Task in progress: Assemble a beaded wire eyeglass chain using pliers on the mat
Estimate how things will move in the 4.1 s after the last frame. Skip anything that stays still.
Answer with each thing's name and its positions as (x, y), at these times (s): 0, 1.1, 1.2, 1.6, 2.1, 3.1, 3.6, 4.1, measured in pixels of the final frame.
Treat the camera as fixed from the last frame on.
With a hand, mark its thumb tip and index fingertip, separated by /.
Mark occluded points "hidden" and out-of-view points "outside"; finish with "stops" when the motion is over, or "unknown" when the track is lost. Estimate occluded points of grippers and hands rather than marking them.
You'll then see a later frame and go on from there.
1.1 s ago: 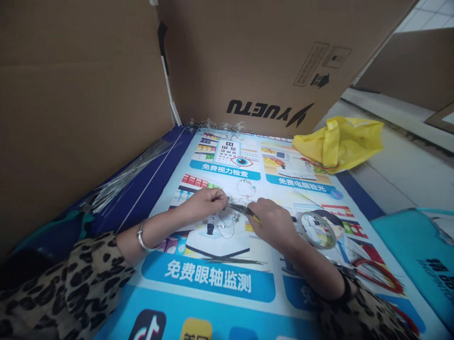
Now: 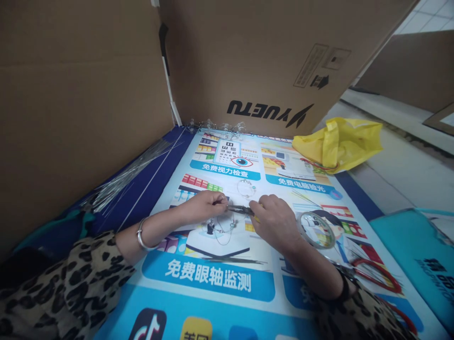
yellow-handled pliers: (244, 210) (242, 214) (242, 213) (244, 213) (245, 212) (260, 204) (246, 216) (246, 215)
left hand: (225, 209)/(224, 214) (225, 211)/(225, 214) (226, 211)/(225, 214) (228, 207)/(227, 212) (227, 207)/(226, 211) (224, 219)/(223, 224) (226, 218)/(224, 223) (228, 213)/(224, 219)
right hand: (255, 212)/(253, 211) (250, 216)/(251, 216) (249, 217)/(250, 216) (246, 218)/(251, 221) (246, 219)/(252, 223) (259, 209)/(258, 209) (256, 218)/(255, 216) (258, 217)/(258, 219)

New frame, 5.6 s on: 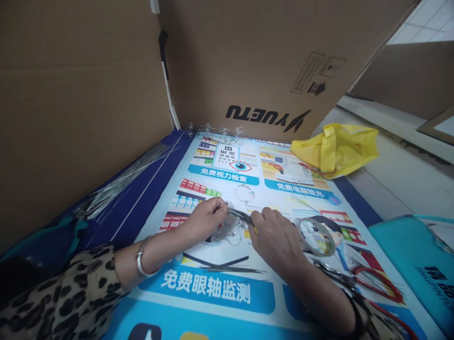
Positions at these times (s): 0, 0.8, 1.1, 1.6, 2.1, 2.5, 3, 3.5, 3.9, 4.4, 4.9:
beaded wire chain: (228, 226) (229, 229) (229, 229) (227, 233) stops
left hand: (227, 211)/(224, 216) (229, 209)/(226, 218) (229, 210)/(225, 221) (230, 214)/(224, 222) stops
right hand: (253, 223)/(255, 223) (253, 221)/(254, 222) (254, 221)/(254, 222) (253, 222)/(254, 224) (250, 227)/(253, 225) (250, 227)/(253, 226) (248, 227)/(252, 228) (245, 229)/(253, 234) (244, 230)/(251, 232) (252, 223)/(254, 224) (250, 225)/(251, 224)

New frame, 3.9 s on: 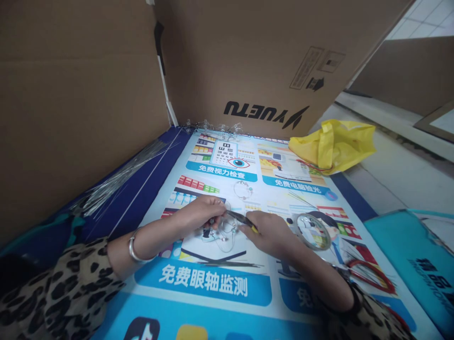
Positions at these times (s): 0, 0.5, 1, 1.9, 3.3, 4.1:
yellow-handled pliers: (242, 219) (242, 216) (241, 217) (242, 213) (234, 232) (252, 203)
left hand: (228, 209)/(222, 220) (228, 210)/(222, 223) (225, 212)/(222, 221) (226, 206)/(222, 212) (233, 207)/(227, 212) (236, 215)/(231, 210)
right hand: (242, 226)/(249, 227) (250, 219)/(252, 220) (248, 221)/(249, 219) (245, 218)/(248, 219) (232, 236)/(233, 225) (243, 216)/(241, 202)

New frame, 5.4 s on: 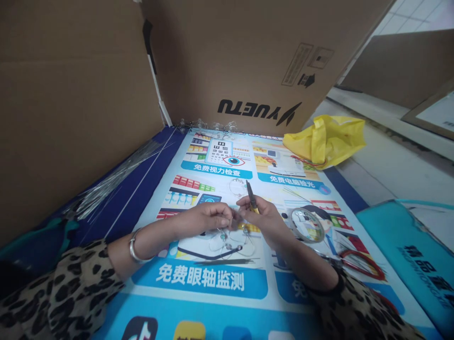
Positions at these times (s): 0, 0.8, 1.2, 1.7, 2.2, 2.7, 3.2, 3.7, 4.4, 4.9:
yellow-handled pliers: (252, 197) (258, 195) (258, 195) (253, 196) (250, 207) (246, 211) (246, 211) (242, 216) stops
beaded wire chain: (233, 232) (234, 224) (231, 225) (235, 232) (227, 223) (225, 224) (226, 225) (222, 230) (220, 237) (221, 230)
left hand: (232, 224)/(230, 228) (227, 201)/(222, 206) (229, 206)/(225, 210) (234, 216)/(230, 219) (224, 201)/(220, 205) (223, 202)/(219, 206) (225, 205)/(221, 207) (227, 217)/(224, 207) (225, 223)/(226, 226) (221, 215)/(221, 214)
right hand: (241, 211)/(239, 205) (245, 205)/(244, 201) (245, 205)/(244, 204) (241, 206)/(241, 203) (251, 212)/(250, 210) (250, 215)/(252, 215) (250, 215)/(253, 217) (245, 219)/(248, 220) stops

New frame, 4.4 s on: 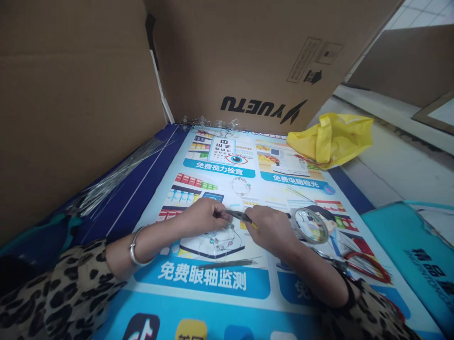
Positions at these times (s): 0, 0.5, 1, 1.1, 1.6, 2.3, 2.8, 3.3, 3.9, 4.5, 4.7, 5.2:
left hand: (227, 222)/(228, 225) (224, 214)/(223, 213) (222, 211)/(226, 211) (221, 210)/(225, 210) (220, 210)/(223, 209) (220, 207)/(223, 206) (228, 204)/(227, 198) (233, 220)/(227, 217) (229, 224)/(221, 215) (229, 210)/(223, 214) stops
right hand: (247, 220)/(249, 221) (247, 220)/(250, 221) (246, 222)/(248, 223) (245, 223)/(248, 224) (246, 227)/(250, 232) (244, 231)/(250, 235) (246, 222)/(254, 230) (245, 223)/(253, 227) (243, 225)/(251, 229) (245, 224)/(252, 228) (246, 224)/(252, 228) (246, 228)/(252, 231)

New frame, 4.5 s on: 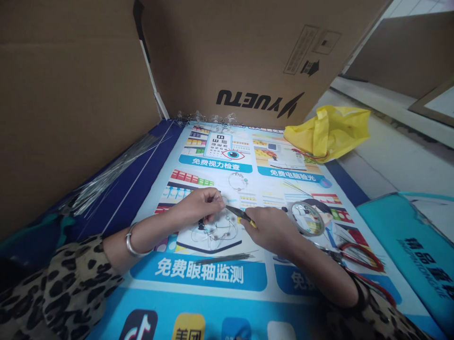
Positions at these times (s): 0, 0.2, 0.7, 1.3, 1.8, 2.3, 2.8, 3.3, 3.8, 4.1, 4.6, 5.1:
left hand: (225, 206)/(220, 209) (225, 205)/(219, 207) (225, 206)/(220, 208) (224, 210)/(221, 212) (225, 196)/(218, 207) (224, 198)/(217, 207) (222, 196)/(216, 204) (221, 197)/(217, 203) (218, 202)/(217, 206) (219, 204)/(216, 207) (224, 199)/(215, 200) (222, 195)/(214, 197)
right hand: (242, 219)/(249, 222) (243, 219)/(250, 222) (243, 223)/(249, 226) (241, 227)/(248, 230) (239, 226)/(245, 230) (240, 228)/(245, 230) (244, 227)/(248, 227) stops

